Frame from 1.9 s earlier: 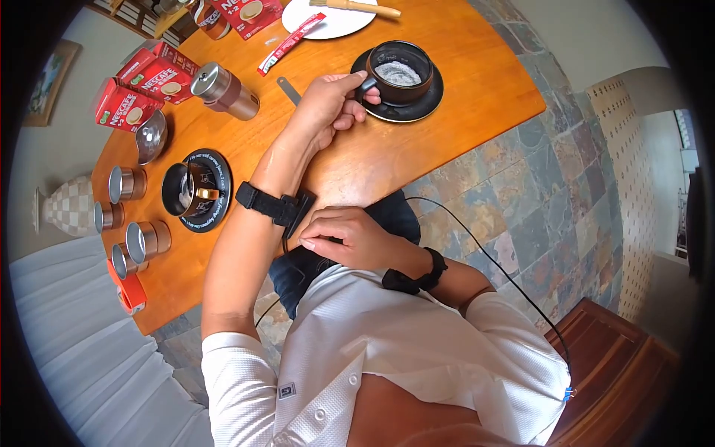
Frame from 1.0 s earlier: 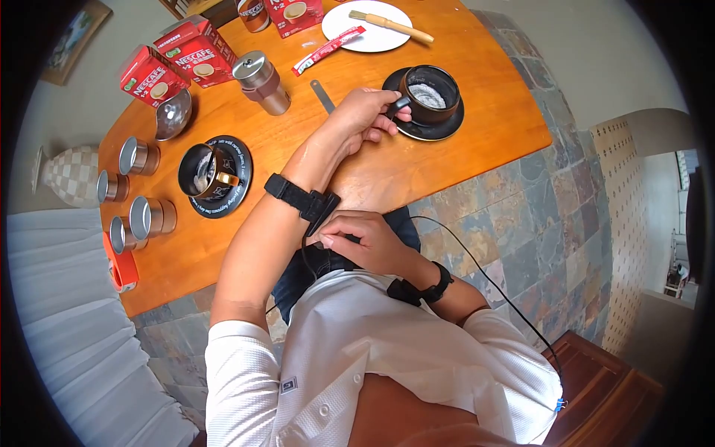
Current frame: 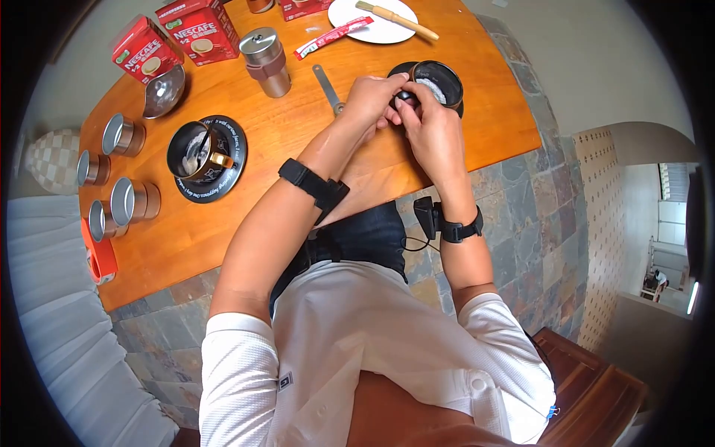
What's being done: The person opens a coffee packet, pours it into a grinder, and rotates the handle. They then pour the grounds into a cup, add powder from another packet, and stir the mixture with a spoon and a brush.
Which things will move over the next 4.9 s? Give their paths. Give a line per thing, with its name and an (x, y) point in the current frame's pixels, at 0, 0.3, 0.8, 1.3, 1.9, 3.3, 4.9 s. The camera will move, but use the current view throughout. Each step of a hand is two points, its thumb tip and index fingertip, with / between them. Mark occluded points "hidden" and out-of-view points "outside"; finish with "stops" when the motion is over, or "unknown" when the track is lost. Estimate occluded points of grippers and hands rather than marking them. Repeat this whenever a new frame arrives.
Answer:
large metal cup: (134, 201) (134, 201) (134, 201) (134, 201) (134, 201) (132, 200) (103, 189)
left hand: (407, 73)/(410, 94) (405, 72)/(408, 92) (403, 78)/(400, 95) (319, 86)/(328, 88) (130, 268)/(136, 254) (144, 201)/(115, 204) (114, 184)/(93, 185)
right hand: (403, 102)/(406, 88) (399, 99)/(403, 91) (398, 101)/(402, 94) (355, 104)/(352, 95) (223, 128)/(227, 103) (231, 116)/(222, 114) (225, 98)/(219, 102)

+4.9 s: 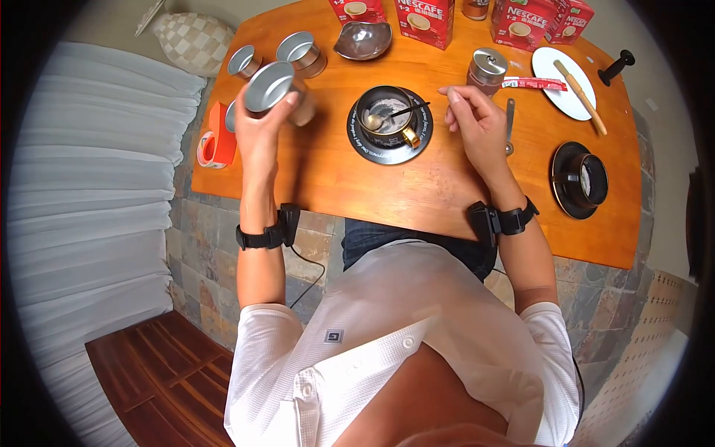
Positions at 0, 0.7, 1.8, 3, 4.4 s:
large metal cup: (277, 93) (280, 101) (284, 94) (329, 32) (312, 37)
left hand: (297, 96)/(264, 82) (298, 101)/(264, 88) (290, 92)/(270, 78) (363, 31)/(321, 12) (343, 35)/(307, 18)

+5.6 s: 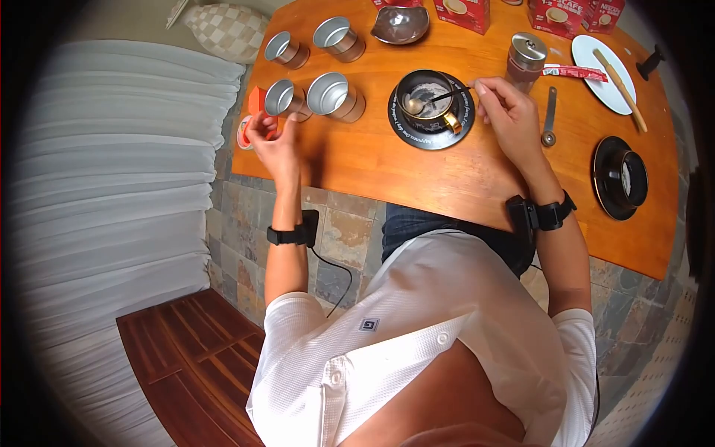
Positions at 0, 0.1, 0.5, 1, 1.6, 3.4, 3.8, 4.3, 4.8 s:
small metal cup: (287, 101) (287, 101) (285, 101) (262, 67) (347, 14) (384, 9) (382, 10) (357, 1) (265, 79)
left hand: (301, 115)/(266, 110) (289, 115)/(256, 113) (300, 101)/(279, 96) (278, 62)/(248, 59) (366, 17)/outside (401, 19)/outside (399, 20)/outside outside (282, 74)/(256, 68)

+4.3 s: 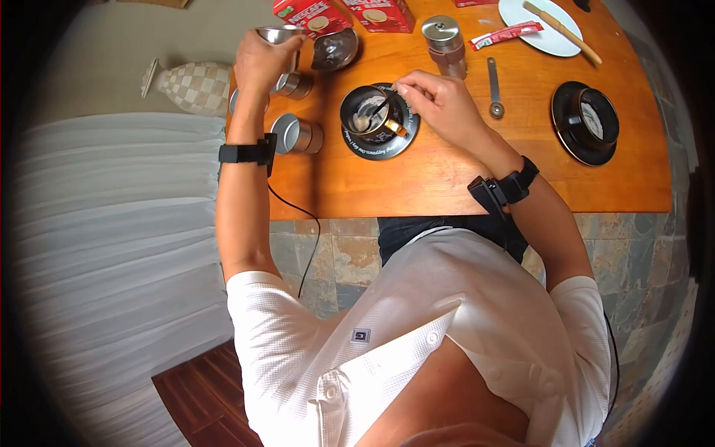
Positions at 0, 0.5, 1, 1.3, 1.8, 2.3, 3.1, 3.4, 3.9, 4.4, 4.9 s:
small metal cup: (279, 47) (232, 132) (255, 148) (257, 148) (263, 151) stops
medium metal cup: (290, 85) (290, 85) (290, 85) (290, 85) (290, 85) (288, 79) (265, 75) (266, 68) (280, 53) (292, 48) (299, 47)
left hand: (302, 37)/(268, 28) (240, 128)/(221, 127) (264, 147)/(240, 148) (266, 150)/(240, 149) (258, 99)/(224, 97) (297, 83)/(267, 82) (271, 76)/(258, 70) (287, 65)/(253, 54) (296, 59)/(264, 32) (303, 56)/(286, 30) (308, 56)/(296, 28)

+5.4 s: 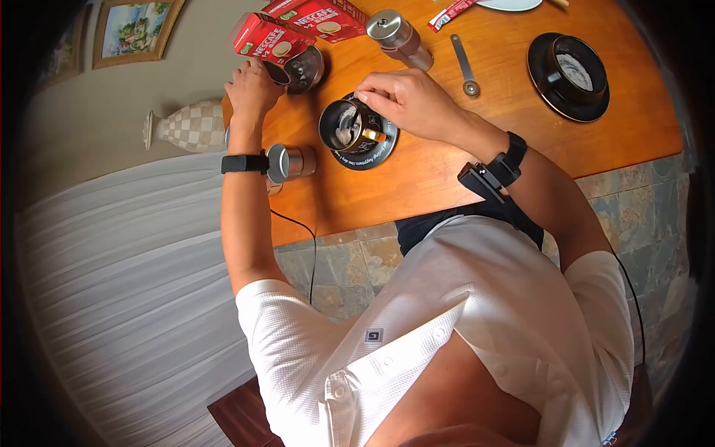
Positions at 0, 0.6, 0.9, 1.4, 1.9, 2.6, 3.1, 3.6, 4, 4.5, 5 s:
medium metal cup: (268, 77) (244, 112) (259, 113) (268, 110) stops
small metal cup: (229, 147) (229, 147) (229, 147) (229, 147) (233, 142) (230, 148) (195, 141) (224, 106) (259, 99) (269, 86) (272, 84)
left hand: (279, 87)/(257, 63) (254, 107)/(233, 104) (266, 112)/(255, 112) (264, 118)/(248, 119) (244, 145)/(224, 145) (242, 141)/(227, 142) (201, 135)/(194, 133) (226, 97)/(220, 91) (271, 86)/(246, 83) (285, 79)/(251, 74) (288, 82)/(255, 71)

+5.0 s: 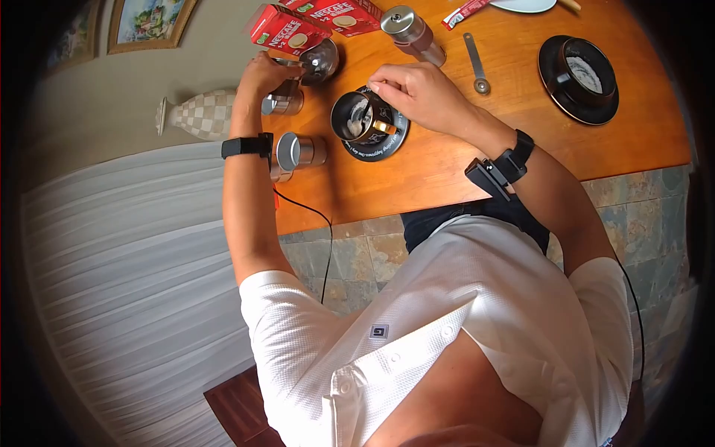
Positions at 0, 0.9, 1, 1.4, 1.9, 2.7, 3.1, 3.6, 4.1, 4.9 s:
small metal cup: (286, 74) (286, 74) (287, 74) (287, 73) (285, 76) (233, 131) (253, 126) stops
left hand: (303, 72)/(270, 60) (305, 77)/(274, 62) (305, 76)/(275, 62) (305, 76)/(274, 62) (303, 76)/(270, 63) (238, 120)/(236, 125) (258, 121)/(250, 127) (211, 135)/(201, 135) (254, 385)/(256, 379) (290, 430)/(293, 420)
right hand: (374, 86)/(375, 84) (373, 87)/(374, 85) (373, 86)/(374, 84) (373, 87)/(374, 85) (374, 87)/(374, 84) (377, 85)/(378, 84) (379, 85)/(380, 83) (381, 81)/(381, 81) (376, 82)/(375, 84) (436, 158)/(432, 155)

